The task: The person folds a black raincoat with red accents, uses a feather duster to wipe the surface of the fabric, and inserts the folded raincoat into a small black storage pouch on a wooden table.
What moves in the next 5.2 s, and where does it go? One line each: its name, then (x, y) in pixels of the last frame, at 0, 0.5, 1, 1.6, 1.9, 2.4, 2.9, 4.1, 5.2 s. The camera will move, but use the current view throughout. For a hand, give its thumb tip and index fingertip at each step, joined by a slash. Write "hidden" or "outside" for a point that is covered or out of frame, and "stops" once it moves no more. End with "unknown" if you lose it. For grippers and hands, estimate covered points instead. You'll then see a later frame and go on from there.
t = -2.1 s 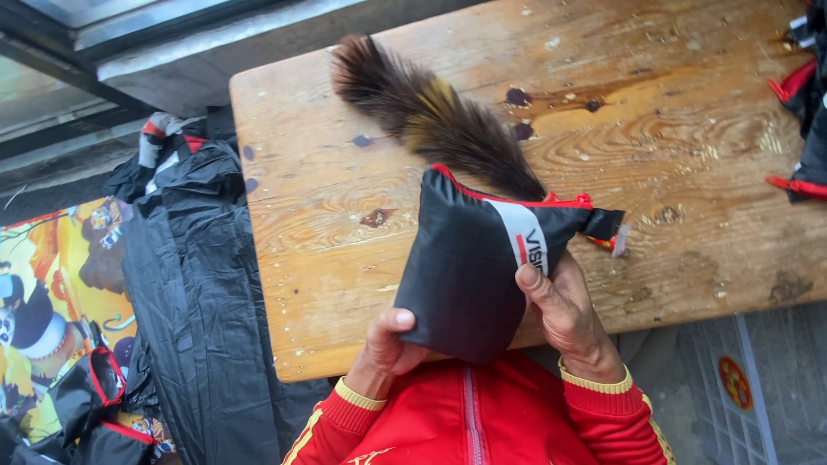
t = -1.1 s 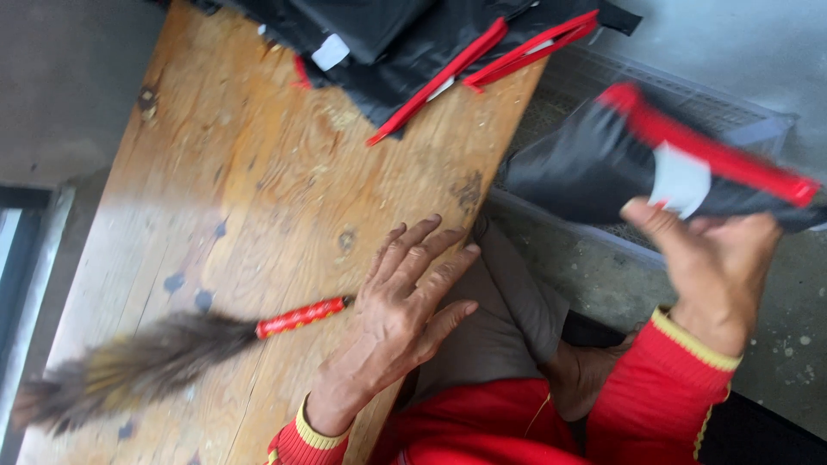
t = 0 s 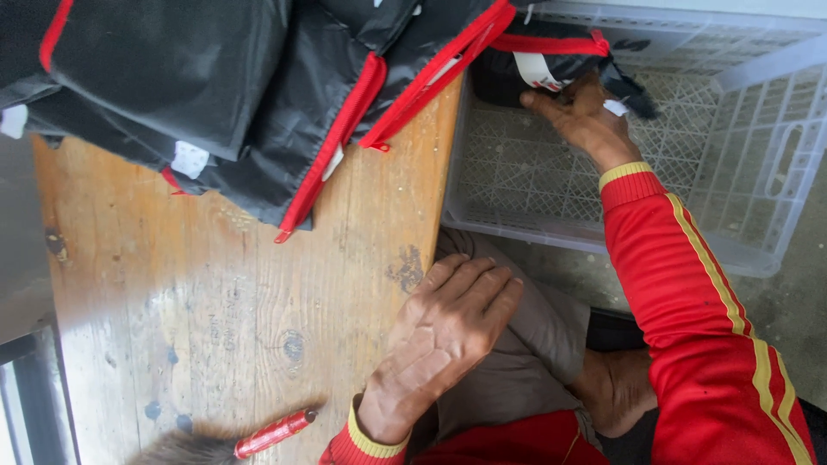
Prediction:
small black pouch with red zipper: (543, 65) (545, 68) (537, 72) (553, 100) stops
feather duster with red handle: (200, 451) (200, 451) (200, 451) (200, 451) (200, 451) (145, 271) outside (177, 338) hidden
left hand: (500, 292)/(515, 284) (505, 286)/(517, 282) (510, 293)/(508, 303) outside outside outside outside outside outside
right hand: (524, 96)/(568, 84) (525, 89)/(544, 71) (526, 130)/(566, 89) (409, 346)/(413, 327) outside (274, 339)/(241, 316) outside (277, 415)/(243, 402) unknown

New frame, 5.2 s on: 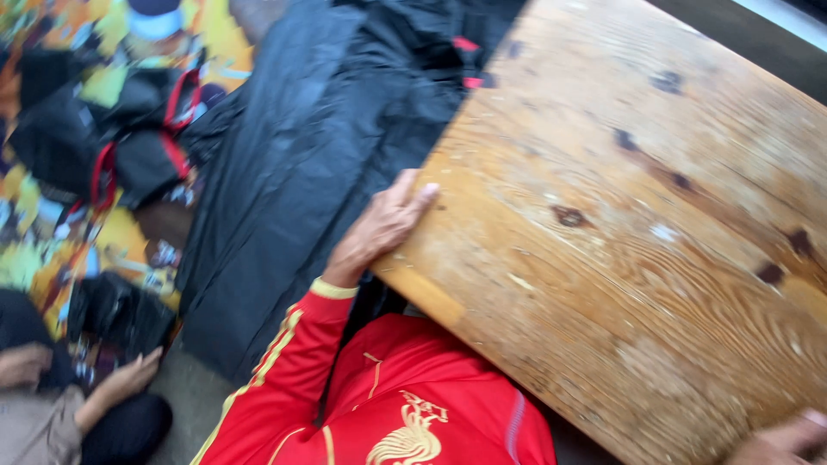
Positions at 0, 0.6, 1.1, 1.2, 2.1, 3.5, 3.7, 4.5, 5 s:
black raincoat with red accents: (329, 168) (329, 168) (329, 168) (329, 168) (333, 205) (522, 179) (660, 233) outside (757, 224)
left hand: (433, 189)/(434, 181) (320, 256)/(298, 231) (327, 235)/(299, 209) (321, 245)/(310, 232) (290, 348)/(296, 349) (240, 190)/(269, 155) (430, 173)/(436, 166) (627, 370)/(634, 361) (698, 387)/(746, 335)

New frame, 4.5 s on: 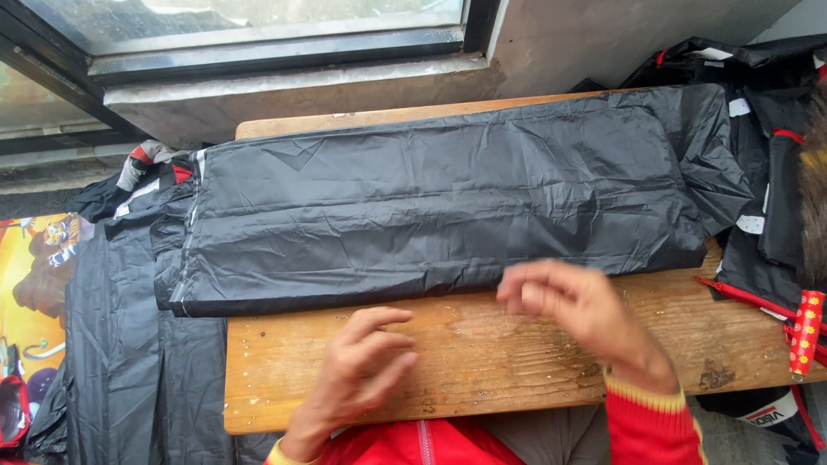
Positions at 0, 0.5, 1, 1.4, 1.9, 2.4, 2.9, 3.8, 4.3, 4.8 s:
black raincoat with red accents: (452, 200) (458, 196) (453, 202) (433, 282) (440, 290) (452, 281) (434, 296) (464, 282) (483, 274) (477, 278)
left hand: (411, 357)/(412, 346) (463, 329)/(457, 276) (460, 335)/(464, 291) (383, 398)/(382, 392) outside/(182, 427) (257, 454)/(200, 383) (271, 442)/(232, 384) (244, 436)/(192, 366) (258, 448)/(225, 364) (260, 443)/(217, 363)
right hand: (523, 294)/(504, 277) (460, 127)/(472, 113) (492, 188)/(507, 174) (540, 418)/(527, 411) outside/(497, 422) (458, 220)/(456, 188) (444, 290)/(437, 291) (466, 417)/(457, 376) (464, 229)/(471, 176) (483, 282)/(485, 285)

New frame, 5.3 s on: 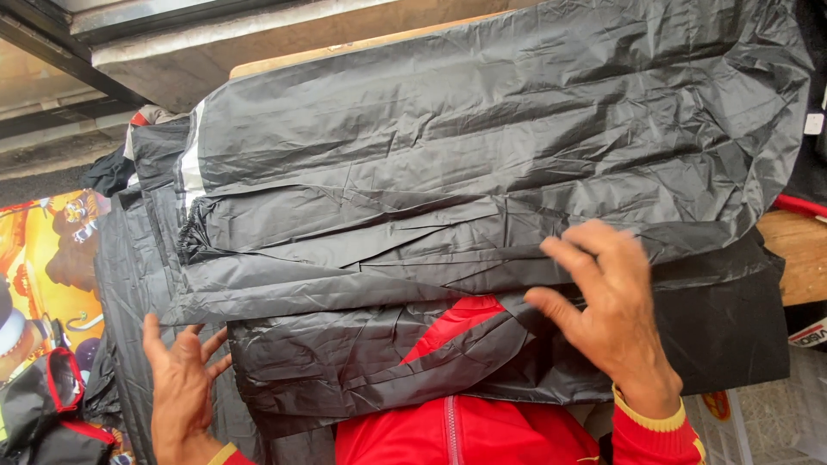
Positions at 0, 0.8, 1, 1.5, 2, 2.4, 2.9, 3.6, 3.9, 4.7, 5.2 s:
black raincoat with red accents: (498, 220) (472, 219) (472, 196) stops
left hand: (193, 336)/(155, 318) (230, 276)/(147, 247) (189, 246)/(119, 190) (420, 123)/(388, 85) (411, 112)/(387, 77) (409, 109)/(382, 71) (408, 120)/(383, 82) (398, 121)/(385, 98) (400, 128)/(386, 102) (402, 133)/(387, 110) (401, 134)/(385, 110)
right hand: (533, 297)/(551, 250) (570, 236)/(592, 204) (580, 225)/(597, 197) (543, 105)/(570, 84) (536, 103)/(564, 72) (531, 102)/(559, 76) (539, 112)/(564, 78) (539, 109)/(563, 79) (539, 111)/(561, 81) (547, 118)/(562, 91) (549, 120)/(563, 92)

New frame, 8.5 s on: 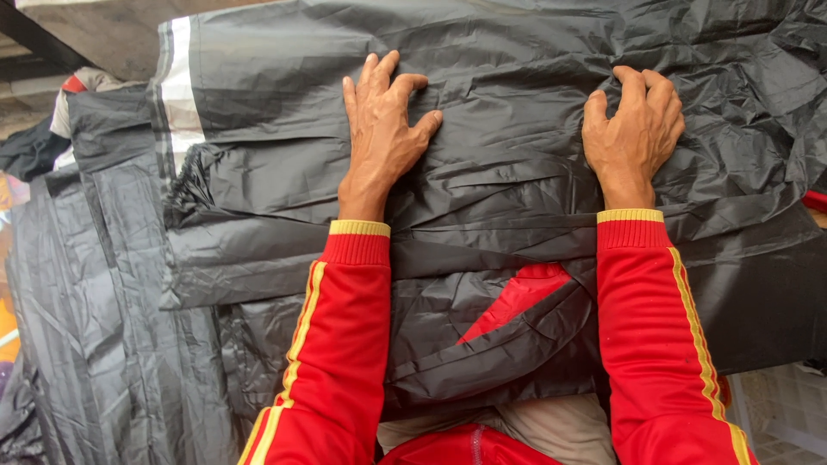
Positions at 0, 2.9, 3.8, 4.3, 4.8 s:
right hand: (601, 97)/(616, 74) (749, 365)/(747, 362) unknown

